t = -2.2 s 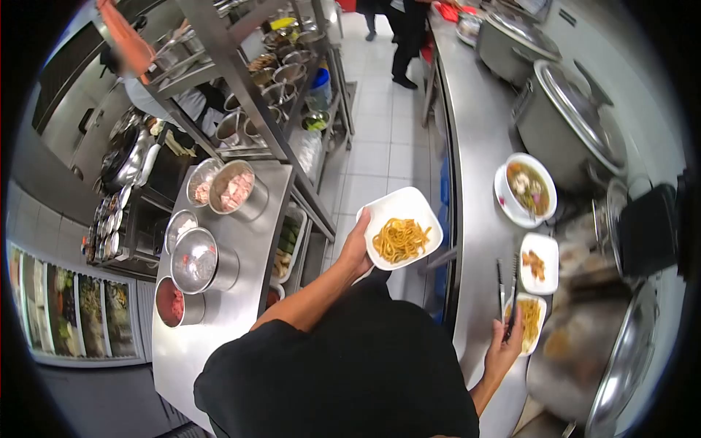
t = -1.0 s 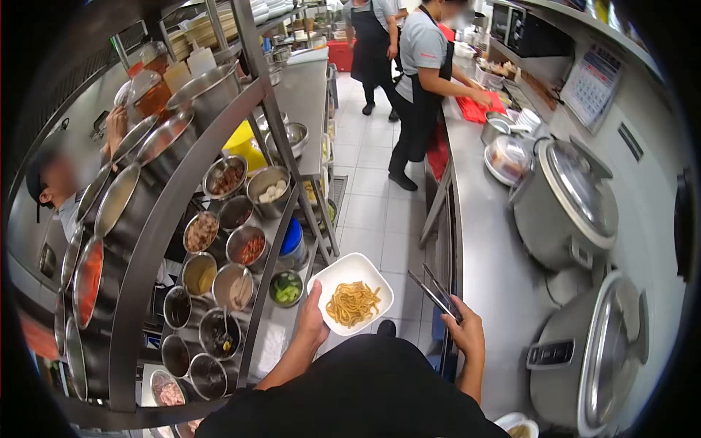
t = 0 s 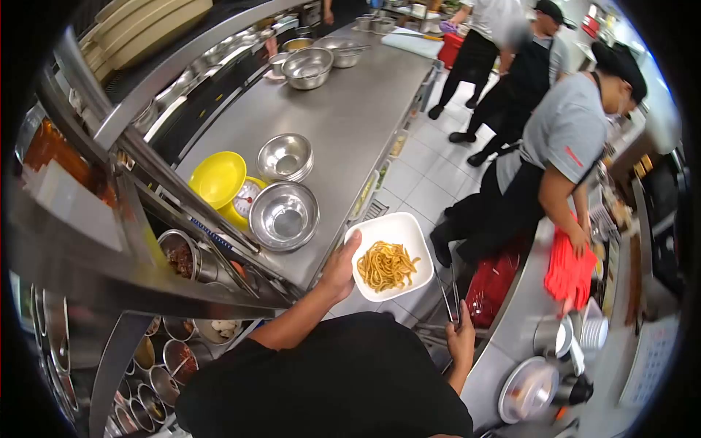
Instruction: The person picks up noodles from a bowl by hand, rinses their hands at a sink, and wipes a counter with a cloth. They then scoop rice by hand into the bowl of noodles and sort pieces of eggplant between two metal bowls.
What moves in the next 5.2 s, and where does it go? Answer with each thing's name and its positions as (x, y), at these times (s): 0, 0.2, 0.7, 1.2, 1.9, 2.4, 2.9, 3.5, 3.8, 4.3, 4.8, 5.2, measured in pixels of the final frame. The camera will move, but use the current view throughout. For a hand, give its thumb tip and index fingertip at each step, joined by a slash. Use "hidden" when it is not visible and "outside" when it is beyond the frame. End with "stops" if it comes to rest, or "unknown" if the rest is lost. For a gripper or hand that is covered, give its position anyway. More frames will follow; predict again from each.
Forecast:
white square bowl of noodles: (389, 256) (397, 223) (375, 158) (360, 123) (372, 92) (373, 88) (384, 67) (388, 69) (389, 69) (409, 61) (410, 46) (408, 49)
metal tongs: (450, 298) (456, 251) (393, 101) (322, 64) (312, 67) stops
pinch of noodles: hidden hidden hidden hidden hidden hidden (382, 47) (388, 41) (388, 41) (409, 14) (433, 7) (435, 17)
left hand: (355, 233)/(372, 234) (370, 203)/(384, 207) (350, 153)/(356, 158) (338, 117)/(336, 129) (366, 92)/(358, 92) (369, 94)/(365, 96) (380, 48)/(377, 46) (384, 41)/(383, 39) (384, 42)/(384, 38) (409, 10)/(406, 15) (440, 5)/(444, 4) (435, 23)/(434, 13)
right hand: (449, 324)/(464, 298) (461, 277)/(470, 255) (413, 112)/(409, 92) (331, 59)/(332, 51) (374, 81)/(367, 84) (371, 75)/(365, 77) (385, 53)/(377, 54) (391, 56)/(383, 56) (392, 56)/(384, 57) (407, 47)/(399, 47) (422, 38)/(414, 39) (418, 38)/(409, 39)

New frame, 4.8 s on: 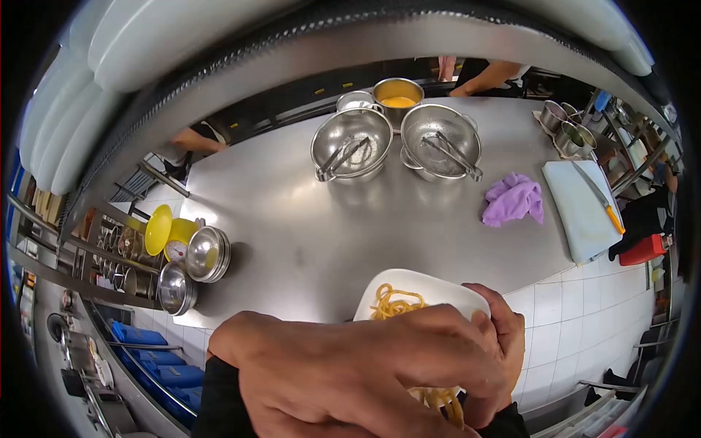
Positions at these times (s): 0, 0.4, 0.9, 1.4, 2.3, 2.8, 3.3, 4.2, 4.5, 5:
white square bowl of noodles: (416, 307) (401, 310) (346, 338) (219, 362) (145, 363) (123, 344) (105, 307) (104, 242) (96, 239) (94, 237)
pinch of noodles: (444, 403) (373, 418) (226, 414) (127, 426) hidden hidden hidden hidden hidden hidden
left hand: outside (344, 417)/(397, 414) (209, 400)/(233, 397) (127, 420)/(130, 416) (120, 375)/(118, 370) (110, 366)/(109, 364) (89, 332)/(89, 329) (76, 296)/(77, 295) (75, 282)/(77, 280) (77, 275)/(79, 275)
right hand: (477, 310)/(469, 290) (454, 309)/(445, 287) (329, 314)/(318, 295) (181, 372)/(178, 358) (128, 349)/(129, 345) (108, 331)/(108, 328) (96, 296)/(94, 291) (98, 244)/(102, 238) (89, 245)/(92, 240) (78, 257)/(79, 256)

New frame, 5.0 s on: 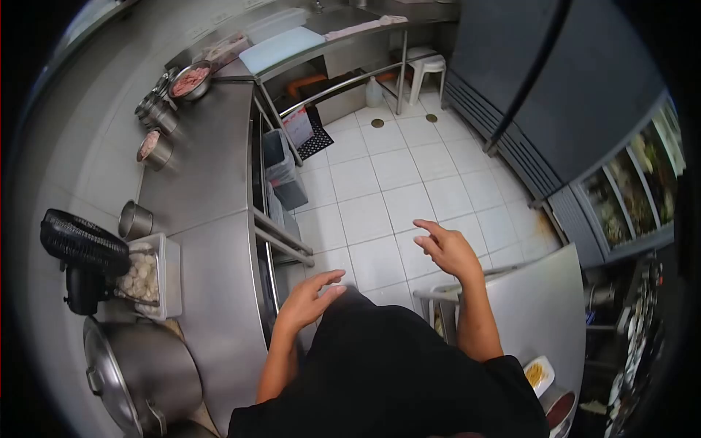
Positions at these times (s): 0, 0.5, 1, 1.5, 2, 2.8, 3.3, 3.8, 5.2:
left hand: (341, 289)/(340, 272) (314, 111)/(317, 109) (368, 36)/(368, 31) (333, 10)/(333, 13) (317, 3)/(322, 7) (319, 20)/(322, 21) (347, 7)/(346, 1) unknown
right hand: (420, 239)/(418, 225) (422, 250)/(425, 257) (428, 170)/(429, 177) (443, 157)/(446, 162) (443, 94)/(443, 99) (435, 94)/(435, 100) (418, 106)/(418, 112) unknown

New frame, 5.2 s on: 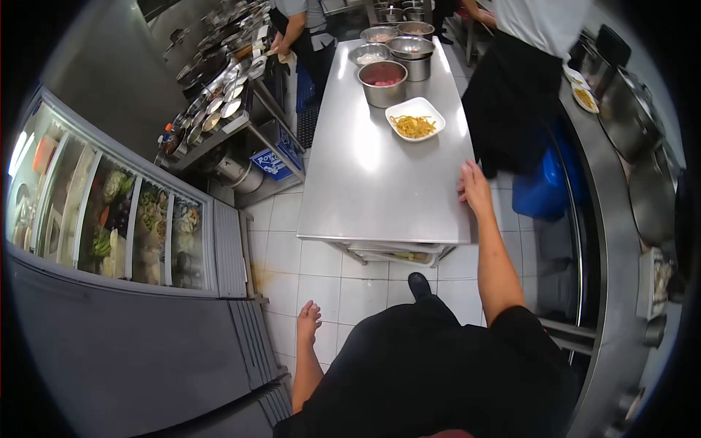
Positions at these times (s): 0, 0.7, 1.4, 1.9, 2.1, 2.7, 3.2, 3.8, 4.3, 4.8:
white square bowl of noodles: (415, 119) (397, 179) (398, 215) (429, 225) (454, 224) (583, 238) (594, 175) (556, 105) (547, 72) (519, 41)
pinch of noodles: hidden hidden hidden hidden (472, 183) (652, 186) (654, 140) (590, 59) (568, 27) outside
left hand: (316, 306)/(312, 303) (390, 193)/(378, 172) (387, 200)/(391, 194) (422, 187)/(433, 178) (472, 183)/(482, 174) (646, 190)/(646, 176) (643, 128)/(644, 138) (582, 60)/(589, 59) (564, 25)/(566, 29) outside
right hand: (465, 168)/(467, 162) (429, 161)/(419, 148) (433, 203)/(431, 187) (468, 223)/(465, 203) (500, 220)/(493, 200) (625, 219)/(618, 200) (627, 174)/(621, 163) (585, 88)/(578, 85) (567, 56)/(560, 54) (532, 24)/(527, 24)

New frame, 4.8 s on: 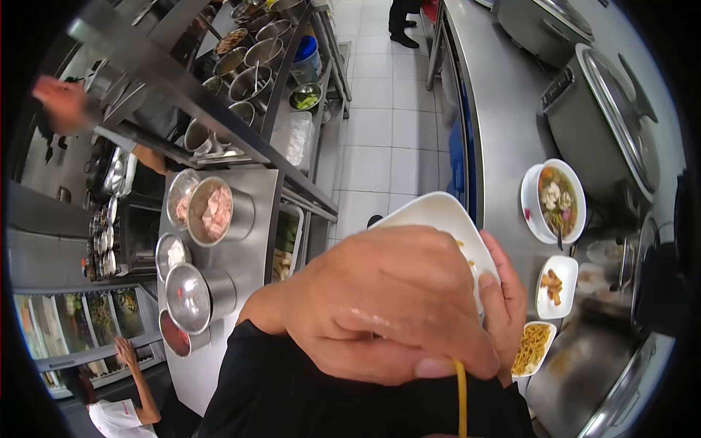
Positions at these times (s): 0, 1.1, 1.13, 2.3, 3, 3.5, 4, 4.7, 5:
white square bowl of noodles: (438, 246) outside outside outside outside outside outside outside outside
left hand: (446, 370)/(471, 355) outside outside outside outside outside outside outside outside
right hand: (487, 275)/(484, 237) outside outside outside outside outside outside outside outside

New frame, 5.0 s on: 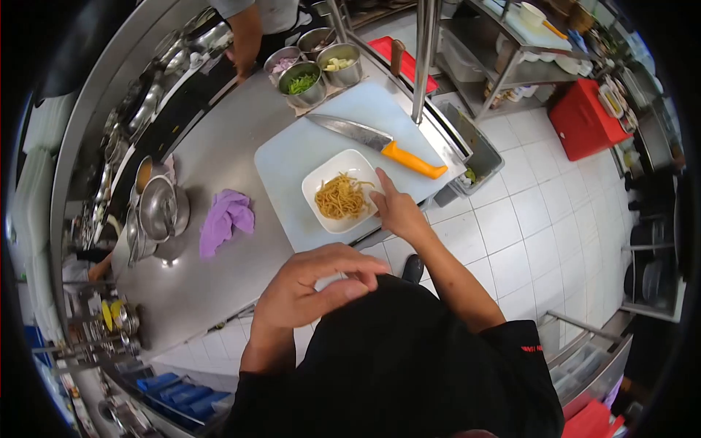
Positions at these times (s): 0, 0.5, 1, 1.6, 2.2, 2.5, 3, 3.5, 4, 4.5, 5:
white square bowl of noodles: (343, 192) (343, 190) (343, 190) (343, 190) (344, 193) (400, 219) (442, 204) (532, 235) (562, 261) (522, 221) (497, 245)
orange-handled knife: (378, 142) (404, 169) (484, 169) (448, 124) (439, 104) stops
purple cloth: (226, 220) (227, 216) (234, 217) (254, 244) (232, 198) (224, 146) (253, 194) (310, 138) (405, 144) (357, 221) (308, 272)
left hand: (359, 291)/(378, 267) (238, 219)/(230, 208) (239, 209)/(220, 205) (249, 245)/(235, 241) (219, 192)/(212, 189) (227, 139)/(219, 134) (253, 200)/(253, 188) (323, 136)/(319, 124) (448, 148)/(441, 145) (351, 242)/(355, 232) (323, 303)/(309, 289)
right hand: (380, 197)/(385, 173) (449, 210)/(451, 195) (507, 224)/(513, 202) (453, 122)/(453, 110) (380, 184)/(378, 170) (433, 237)/(439, 221) (472, 238)/(485, 217) (551, 260)/(560, 242) (573, 285)/(582, 270) (551, 236)/(551, 212) (537, 232)/(525, 199)

